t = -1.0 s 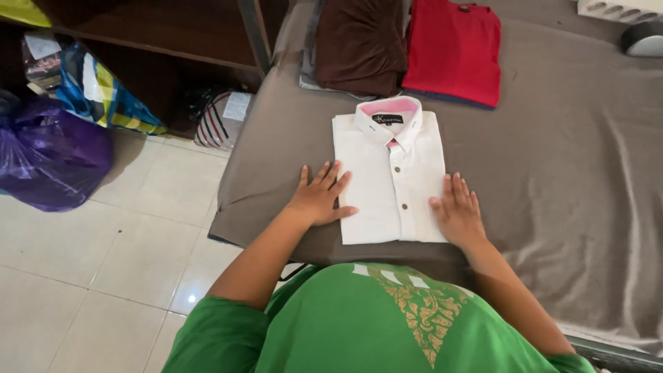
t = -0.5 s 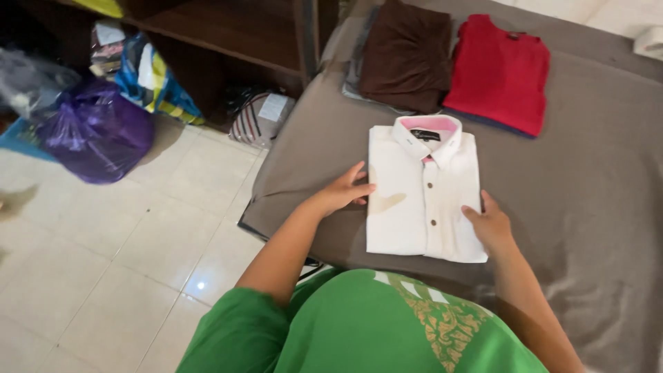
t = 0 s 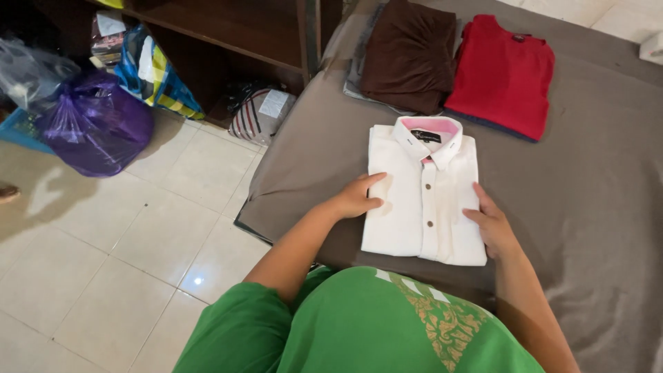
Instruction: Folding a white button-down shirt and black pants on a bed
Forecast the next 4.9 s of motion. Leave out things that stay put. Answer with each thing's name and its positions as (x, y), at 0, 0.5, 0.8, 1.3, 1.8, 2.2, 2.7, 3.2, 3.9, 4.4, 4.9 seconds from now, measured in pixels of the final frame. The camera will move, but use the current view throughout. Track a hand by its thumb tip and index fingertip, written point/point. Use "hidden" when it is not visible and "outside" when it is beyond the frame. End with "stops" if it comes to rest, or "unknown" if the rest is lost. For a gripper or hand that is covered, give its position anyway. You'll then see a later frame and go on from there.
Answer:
white button-down shirt: (424, 193) (426, 172) (481, 126) (516, 59) (506, 74) (500, 82) (489, 83) stops
left hand: (382, 201)/(385, 173) (375, 172)/(393, 139) (429, 116)/(447, 91) (468, 47)/(488, 27) (468, 52)/(485, 35) (467, 58)/(479, 47) (513, 83)/(513, 64) (480, 178)/(491, 157) (467, 259)/(483, 235) (495, 326)/(521, 292) outside
right hand: (468, 212)/(476, 186) (475, 200)/(484, 170) (528, 155)/(543, 125) (562, 73)/(575, 46) (549, 79)/(558, 61) (543, 84)/(557, 64) (522, 74)/(534, 68) (527, 131)/(557, 119) (488, 239)/(506, 218) (515, 301)/(537, 285) outside

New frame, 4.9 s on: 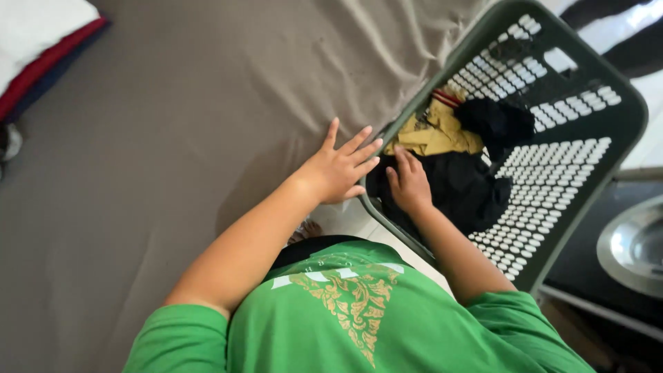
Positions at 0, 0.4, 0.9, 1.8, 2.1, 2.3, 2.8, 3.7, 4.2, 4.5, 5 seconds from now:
black pants with orange stripes: (456, 193) (455, 192) (454, 192) (472, 169) (420, 133) (378, 114) (226, 177) (146, 265) (141, 268) (143, 272) (19, 274)
left hand: (361, 193)/(376, 162) (382, 183)/(387, 160) (383, 177)/(380, 165) (423, 183)/(434, 121) (390, 81)/(382, 67) (283, 61)/(282, 43) outside (15, 369)/(5, 358) outside outside outside
right hand: (388, 169)/(397, 146) (401, 195)/(408, 181) (396, 180)/(401, 171) (408, 162)/(417, 145) (414, 183)/(474, 107) (404, 191)/(459, 128) (413, 66)/(419, 65) (346, 94)/(342, 73) (351, 195)/(337, 151) (346, 228)/(344, 204) (284, 7)/outside

